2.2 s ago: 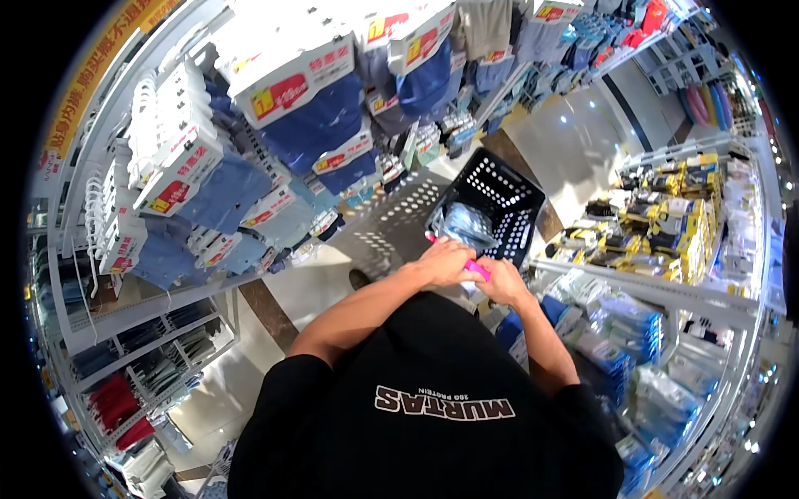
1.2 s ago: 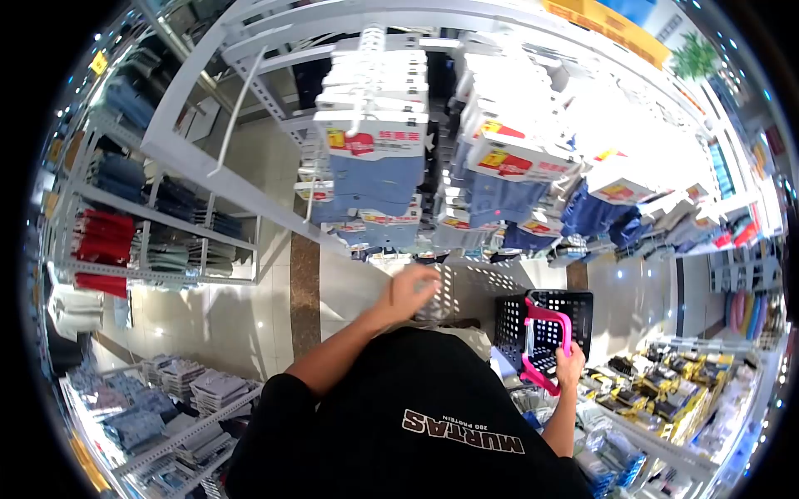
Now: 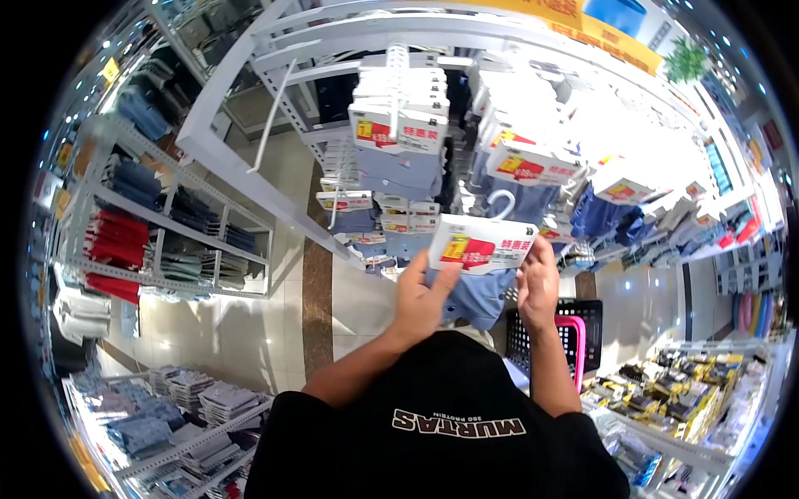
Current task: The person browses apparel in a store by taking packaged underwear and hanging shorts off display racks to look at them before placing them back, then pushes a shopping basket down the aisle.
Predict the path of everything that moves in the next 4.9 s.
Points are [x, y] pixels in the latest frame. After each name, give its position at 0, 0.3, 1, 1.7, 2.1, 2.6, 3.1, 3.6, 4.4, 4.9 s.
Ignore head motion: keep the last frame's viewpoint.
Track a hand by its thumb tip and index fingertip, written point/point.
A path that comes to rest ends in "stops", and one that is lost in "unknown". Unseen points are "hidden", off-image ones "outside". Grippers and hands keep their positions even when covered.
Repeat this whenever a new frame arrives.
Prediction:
light blue underwear with white header card: [478, 264] [502, 303] [491, 309] [495, 306] [447, 228] [400, 166] stops
blue patterned underwear with white header card: [527, 178] [527, 178] [527, 178] [527, 178] [527, 178] [527, 178] [527, 178] [528, 194] [482, 288] [475, 281]
left hand: [458, 267]/[456, 250] [499, 319]/[505, 296] [492, 311]/[494, 311] [472, 295]/[477, 296] [428, 265]/[431, 257] [444, 296]/[445, 289] [457, 306]/[458, 302] [453, 293]/[452, 286] [466, 269]/[476, 263] [460, 267]/[466, 260]
right hand: [528, 258]/[524, 233] [524, 253]/[494, 252] [481, 282]/[457, 279] [511, 254]/[492, 253] [479, 196]/[476, 177] [428, 151]/[429, 138] [562, 191]/[593, 176] [563, 194]/[561, 177] [525, 272]/[516, 260] [501, 278]/[512, 255]

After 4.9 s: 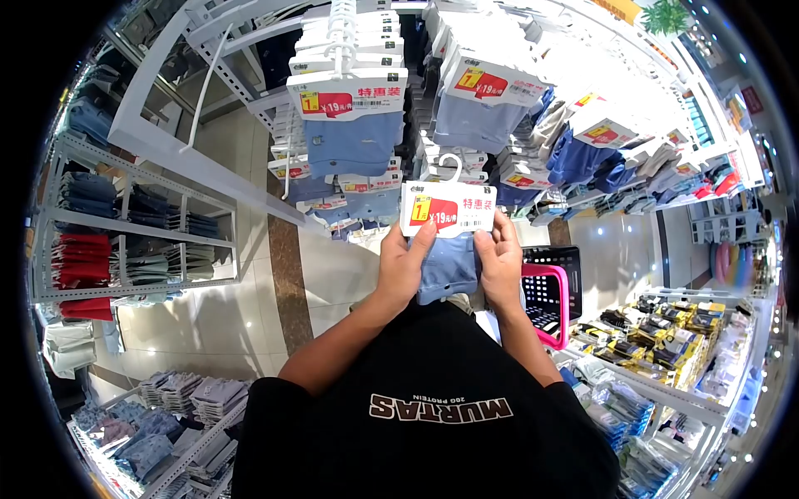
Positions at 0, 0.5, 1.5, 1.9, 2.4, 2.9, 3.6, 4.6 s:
blue patterned underwear with white header card: [448, 237] [485, 251] [530, 151] [490, 118] [496, 122] stops
navy boxer shorts with white header card: [592, 146] [592, 146] [592, 146] [592, 146] [592, 146] [592, 149] [618, 195] [587, 251]
left hand: [430, 222]/[436, 215] [492, 311]/[500, 259] [437, 290]/[436, 283] [434, 286]/[434, 278] [411, 276]/[409, 274] [375, 303]/[371, 309] [514, 213]/[514, 215] [598, 279]/[600, 268]
right hand: [477, 231]/[487, 205] [502, 225]/[456, 214] [582, 137]/[573, 123] [538, 112]/[528, 104] [565, 197]/[565, 191] [620, 148]/[640, 139] [653, 197]/[643, 181] [581, 236]/[559, 225]

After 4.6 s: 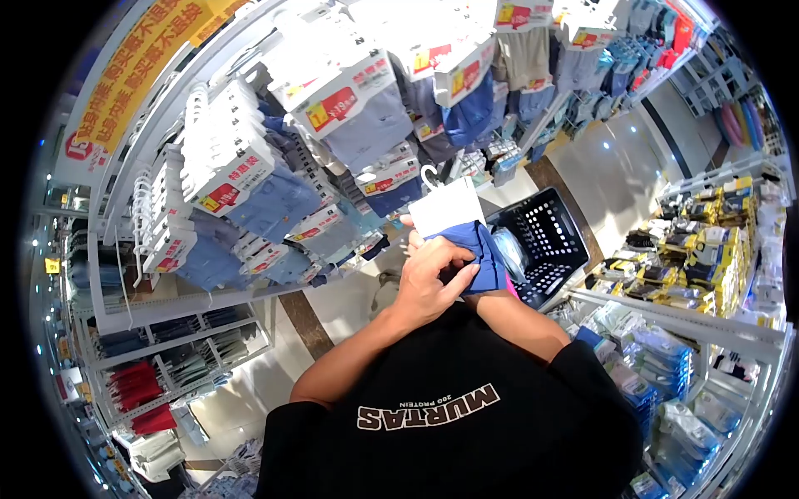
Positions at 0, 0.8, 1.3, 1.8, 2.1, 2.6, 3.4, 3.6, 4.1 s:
navy boxer shorts with white header card: [459, 235] [353, 129] [362, 129] stops
dark blue briefs with white header card: [467, 94] [467, 94] [467, 94] [459, 95] [478, 90] [467, 199] [475, 229] [467, 235] [465, 248]
left hand: [474, 270]/[469, 257] [412, 253]/[416, 251] [436, 270]/[438, 268] [437, 277]/[438, 272] [432, 272]/[435, 268] [457, 236]/[456, 215] [484, 275]/[474, 242] [472, 268]/[467, 244] [454, 254]/[454, 248]
right hand: [434, 225]/[408, 223] [368, 91]/[387, 71] [456, 125]/[463, 112] [479, 60]/[488, 47] [514, 73]/[500, 65] [490, 165]/[484, 154] [475, 202]/[444, 201] [459, 208]/[429, 206] [453, 212]/[429, 209]

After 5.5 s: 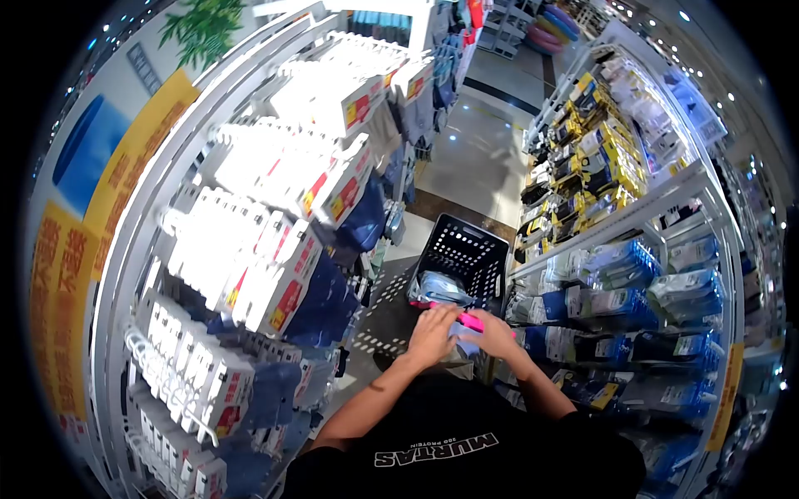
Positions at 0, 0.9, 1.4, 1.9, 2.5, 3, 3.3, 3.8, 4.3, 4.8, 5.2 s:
black shopping basket with pink handle: [459, 272] [506, 201] [505, 163] [493, 141] [495, 124] stops
pale gray underwear with white header card: [416, 96] [416, 96] [416, 96] [416, 96] [416, 96] [422, 100] [434, 107] [462, 98] [474, 127] [474, 125] [448, 92]
left hand: [455, 336]/[459, 309] [479, 232]/[479, 226] [486, 192]/[485, 185] [493, 157]/[492, 147] [422, 157]/[392, 166] [428, 135]/[425, 144] [424, 141]/[425, 142] [465, 124]/[461, 121] [492, 123]/[492, 130] [468, 128]/[472, 136] [458, 119]/[453, 118]
right hand: [464, 332]/[471, 312] [497, 237]/[503, 235] [500, 197]/[506, 192] [502, 162]/[509, 162] [495, 116]/[495, 110] [432, 80]/[424, 65] [440, 77]/[424, 75] [461, 69]/[445, 75] [460, 131]/[438, 147] [461, 102]/[450, 120] [454, 64]/[439, 64]

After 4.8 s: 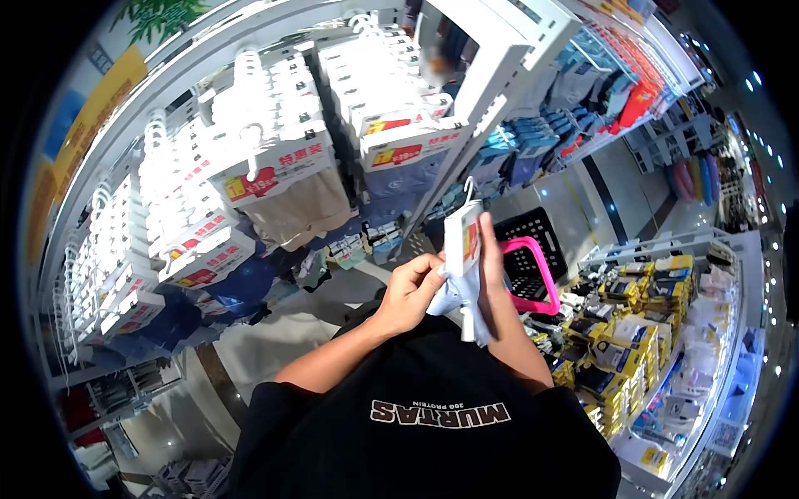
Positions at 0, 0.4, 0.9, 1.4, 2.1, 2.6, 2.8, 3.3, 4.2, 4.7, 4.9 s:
black shopping basket with pink handle: [527, 257] [527, 257] [527, 257] [527, 257] [559, 241] [576, 230] [589, 227] [617, 223] [604, 201] [614, 185] [614, 185]
pale gray underwear with white header card: [462, 266] [449, 205] [417, 190] [415, 176] [415, 176] [415, 176] [415, 176] [415, 176] hidden hidden hidden
left hand: [443, 268]/[446, 278] [434, 250]/[436, 241] [396, 220]/[398, 225] [438, 275]/[438, 275] [476, 284]/[473, 283] [488, 270]/[483, 269] [510, 262]/[506, 260] [576, 233]/[568, 233] [560, 123]/[540, 110] [547, 108]/[513, 85] [547, 103]/[534, 101]
right hand: [488, 216]/[454, 228] [495, 167]/[483, 150] [449, 181]/[443, 172] [504, 272]/[515, 269] [549, 243]/[554, 254] [573, 227]/[577, 239] [582, 222]/[585, 234] [592, 227]/[599, 222] [608, 206]/[616, 201] [574, 108]/[578, 83] [566, 83]/[567, 62]

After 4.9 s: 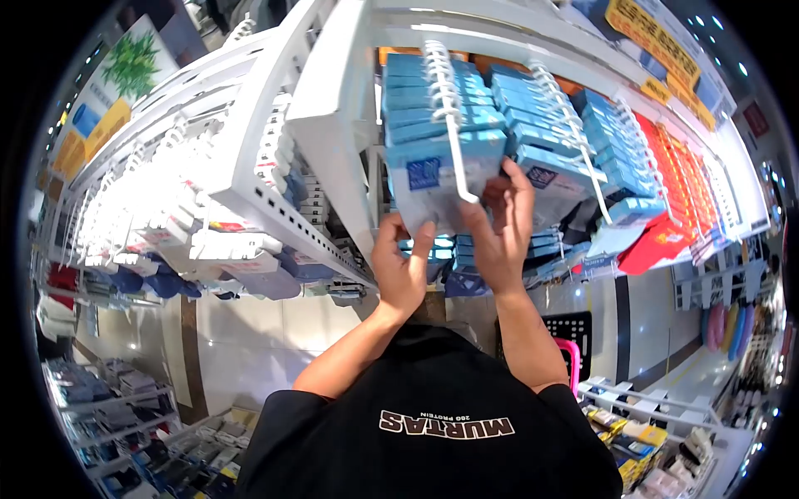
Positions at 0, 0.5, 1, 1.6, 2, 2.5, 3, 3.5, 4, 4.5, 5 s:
light gray underwear with blue header card: [446, 181] [484, 260] [464, 289] [479, 307] [487, 267] [439, 197] [434, 188] stops
lavender underwear with blue header card: hidden hidden hidden hidden hidden hidden [418, 277] [424, 270] [443, 306] [479, 314] [491, 332]
left hand: [431, 226]/[421, 219] [455, 293]/[462, 277] [460, 306]/[463, 290] [473, 312]/[466, 302] [451, 291]/[462, 288] [420, 254]/[422, 247] [403, 284]/[382, 264] [410, 280]/[403, 270] [418, 300]/[421, 292] [457, 320]/[464, 317] [493, 336]/[487, 331]
right hand: [464, 203]/[500, 164] [530, 238]/[520, 213] [498, 244]/[468, 247] [459, 292]/[444, 300] [527, 248]/[520, 235] [486, 179]/[485, 169] [465, 283]/[469, 274] [471, 302]/[470, 299] [468, 301]/[472, 288] [520, 290]/[505, 280] [474, 312]/[456, 317]

